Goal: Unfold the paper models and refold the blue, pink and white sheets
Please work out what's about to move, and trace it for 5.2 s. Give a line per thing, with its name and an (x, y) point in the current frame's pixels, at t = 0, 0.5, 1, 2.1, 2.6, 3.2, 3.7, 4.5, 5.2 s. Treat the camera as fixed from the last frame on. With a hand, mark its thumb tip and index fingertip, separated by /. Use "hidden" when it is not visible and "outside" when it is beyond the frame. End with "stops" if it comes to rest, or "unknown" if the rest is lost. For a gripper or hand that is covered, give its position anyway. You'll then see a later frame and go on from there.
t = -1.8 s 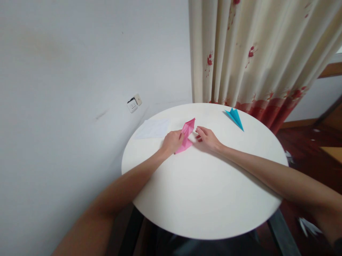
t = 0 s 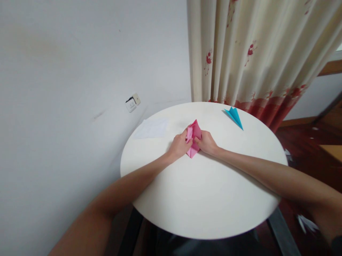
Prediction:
pink folded paper: (193, 139) (190, 141) (192, 139) (192, 146) stops
left hand: (190, 139)/(192, 132) (183, 135)/(190, 130) (185, 139)/(192, 130) (191, 144)/(194, 137) stops
right hand: (196, 139)/(196, 141) (199, 137)/(189, 130) (199, 129)/(190, 130) (191, 144)/(189, 135) (193, 143)/(189, 135) (194, 143)/(190, 136) (194, 142)/(191, 140) (191, 145)/(188, 136) (200, 138)/(197, 134)

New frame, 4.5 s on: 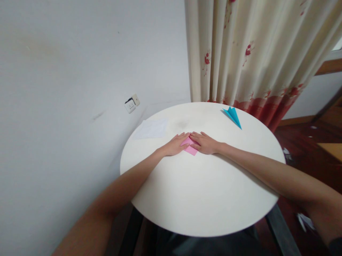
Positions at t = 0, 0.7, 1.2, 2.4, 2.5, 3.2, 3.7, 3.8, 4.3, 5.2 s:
right hand: (191, 145)/(187, 136) (199, 137)/(196, 134) (192, 143)/(188, 136) (193, 142)/(187, 137) (192, 142)/(187, 136) (193, 141)/(189, 135) (198, 136)/(194, 131) (194, 138)/(190, 134) (192, 143)/(187, 137) (191, 147)/(188, 136)

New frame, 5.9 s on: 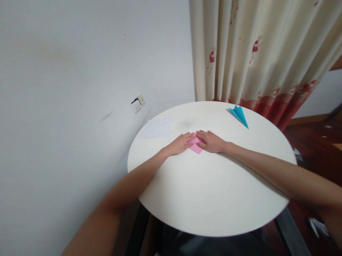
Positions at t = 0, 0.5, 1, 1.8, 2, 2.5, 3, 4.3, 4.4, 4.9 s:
left hand: (195, 142)/(198, 136) (196, 146)/(202, 142) (195, 151)/(200, 140) (192, 137)/(195, 135) (191, 136)/(194, 131) (189, 138)/(192, 129) (187, 135)/(191, 134) (188, 140)/(194, 138) (188, 140)/(194, 138) (196, 145)/(197, 134)
right hand: (197, 143)/(194, 134) (198, 141)/(196, 134) (201, 140)/(196, 138) (202, 132)/(197, 133) (200, 135)/(198, 136) (200, 137)/(196, 135) (200, 141)/(193, 141) (207, 129)/(207, 129) (204, 129)/(202, 127) (196, 147)/(193, 134)

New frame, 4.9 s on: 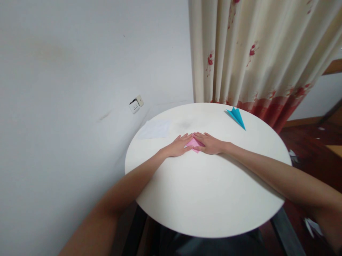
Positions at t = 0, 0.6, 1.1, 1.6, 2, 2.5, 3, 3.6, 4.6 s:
left hand: (194, 147)/(195, 136) (194, 147)/(194, 136) (194, 147)/(195, 136) (194, 147)/(195, 136) (194, 147)/(195, 136) (195, 148)/(195, 136) (195, 149)/(195, 137) (192, 140)/(193, 142) (196, 144)/(189, 149)

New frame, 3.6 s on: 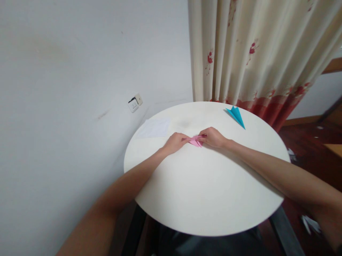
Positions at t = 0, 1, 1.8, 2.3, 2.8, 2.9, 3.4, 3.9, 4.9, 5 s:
pink folded paper: (196, 141) (194, 143) (193, 130) (200, 124) (192, 133) (190, 135) (189, 146) (192, 133) stops
left hand: (191, 139)/(192, 141) (195, 143)/(188, 148) (193, 136)/(192, 142) (189, 134)/(190, 139) (190, 131)/(190, 138) (192, 133)/(190, 140) (185, 126)/(189, 131) (187, 129)/(191, 136) (191, 133)/(192, 137) (192, 133)/(193, 133)
right hand: (198, 139)/(198, 140) (197, 128)/(199, 133) (194, 132)/(199, 140) (201, 123)/(204, 132) (194, 133)/(200, 140) (193, 135)/(200, 142) (192, 143)/(200, 148) (194, 133)/(201, 140) stops

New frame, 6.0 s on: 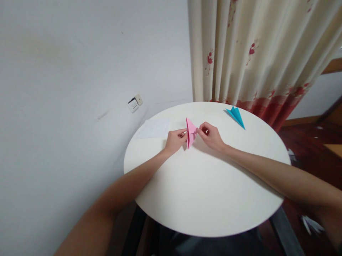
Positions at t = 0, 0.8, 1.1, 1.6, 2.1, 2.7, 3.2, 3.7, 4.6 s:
pink folded paper: (191, 133) (194, 136) (191, 140) (192, 138) (193, 136) (193, 133) (191, 132) (191, 137) (189, 137)
left hand: (189, 134)/(191, 131) (192, 137)/(195, 135) (191, 138)/(192, 143) (189, 135)/(191, 140) (189, 132)/(192, 128) (187, 135)/(192, 129) (192, 136)/(182, 119) (194, 137)/(193, 133) (192, 132)/(190, 138)
right hand: (198, 130)/(200, 133) (196, 135)/(199, 141) (194, 139)/(197, 145) (197, 137)/(200, 143) (200, 132)/(198, 137) (201, 133)/(193, 129) (196, 132)/(193, 129) (195, 136)/(193, 131) (191, 140)/(192, 135)

